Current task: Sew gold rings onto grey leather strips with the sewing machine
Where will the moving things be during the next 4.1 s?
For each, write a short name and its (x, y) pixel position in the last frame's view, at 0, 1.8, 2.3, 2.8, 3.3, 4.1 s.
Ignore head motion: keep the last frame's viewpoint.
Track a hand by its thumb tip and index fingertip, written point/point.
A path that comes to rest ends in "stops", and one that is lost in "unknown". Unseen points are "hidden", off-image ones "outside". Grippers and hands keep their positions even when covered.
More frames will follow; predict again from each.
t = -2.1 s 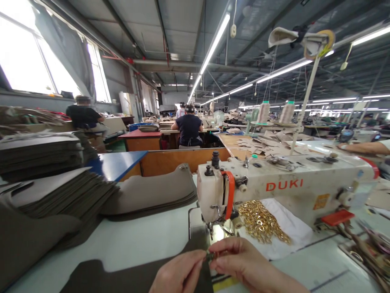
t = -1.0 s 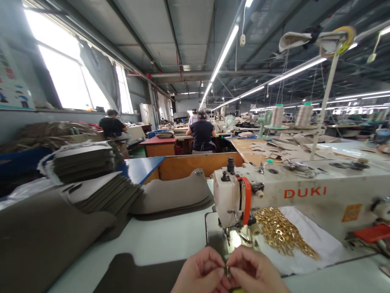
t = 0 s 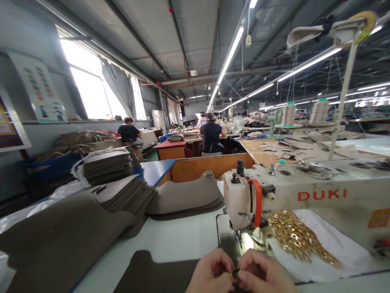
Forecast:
dark grey leather panel: (165, 277) (188, 287) outside outside outside outside
small grey strip with gold ring: (235, 274) (230, 268) hidden hidden hidden (250, 261)
left hand: (236, 284)/(228, 275) (221, 280)/(230, 261) (237, 267)/(243, 281) stops
right hand: (237, 275)/(242, 276) (244, 274)/(242, 276) (242, 268)/(243, 276) (252, 275)/(250, 281) (251, 276)/(252, 282) outside

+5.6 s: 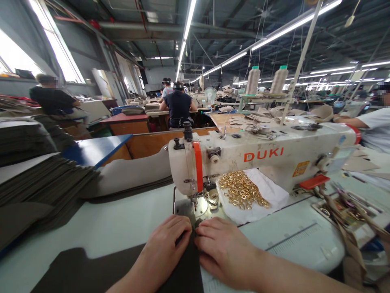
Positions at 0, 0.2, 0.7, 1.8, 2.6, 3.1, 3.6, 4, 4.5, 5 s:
dark grey leather panel: (121, 271) (122, 270) (120, 272) (123, 270) (116, 276) (134, 239) (138, 232) (137, 233) (129, 246) (129, 247)
small grey strip with gold ring: (197, 223) (197, 223) (197, 222) (197, 224) (196, 225) (195, 209) (196, 205) (196, 205) (195, 206) (194, 208)
left hand: (189, 229)/(193, 237) (188, 229)/(192, 238) (189, 229)/(192, 237) (189, 230)/(193, 237) (187, 231)/(195, 236) (192, 209)/(197, 213) (194, 205)/(197, 209) (194, 203)/(196, 210) (191, 211)/(197, 209) (187, 222)/(195, 210)
right hand: (198, 259)/(196, 251) (198, 259)/(197, 251) (198, 258)/(197, 251) (198, 261)/(196, 256) (197, 254)/(196, 251) (200, 227)/(199, 227) (200, 222)/(199, 224) (201, 222)/(200, 224) (200, 227)/(198, 226) (199, 233)/(197, 232)

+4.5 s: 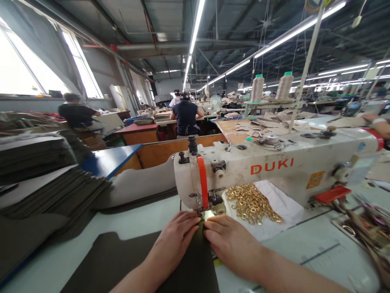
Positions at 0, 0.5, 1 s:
dark grey leather panel: (137, 260) (137, 262) (142, 253)
left hand: (198, 224)/(204, 222) (194, 236)/(203, 223) (196, 233)/(202, 220)

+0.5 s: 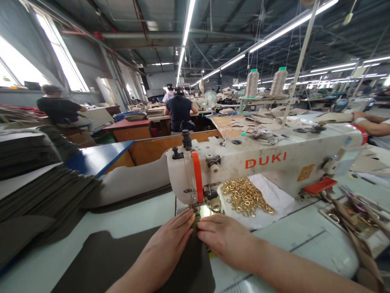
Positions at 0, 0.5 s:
dark grey leather panel: (131, 260) (137, 251)

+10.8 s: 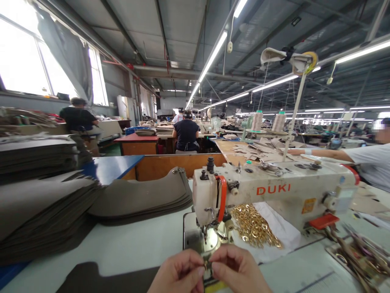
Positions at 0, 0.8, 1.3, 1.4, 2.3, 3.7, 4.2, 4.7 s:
dark grey leather panel: (128, 282) (128, 282) (128, 282) (128, 282) (128, 282) outside outside outside
small grey strip with gold ring: (207, 264) (200, 268) (200, 272) (200, 271) (203, 265) (193, 267) hidden hidden
right hand: (211, 269)/(211, 263) (204, 267)/(206, 267) (199, 288)/(202, 271) outside/(202, 270) (208, 271)/(210, 275) (207, 266)/(201, 272) (206, 263)/(201, 270) (207, 257)/(204, 259)

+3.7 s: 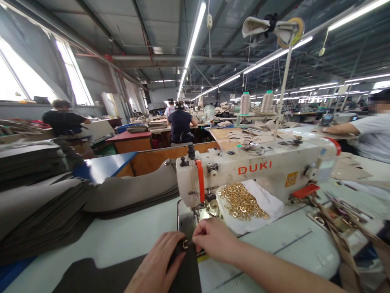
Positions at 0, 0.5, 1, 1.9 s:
dark grey leather panel: (122, 277) (125, 286) (125, 285) (127, 277)
small grey strip with gold ring: (184, 244) hidden hidden (200, 237)
left hand: (182, 253)/(188, 241) (187, 241)/(192, 248) stops
right hand: (199, 242)/(193, 248) (197, 240)/(193, 246) (198, 235)/(196, 237) (207, 258)/(205, 259)

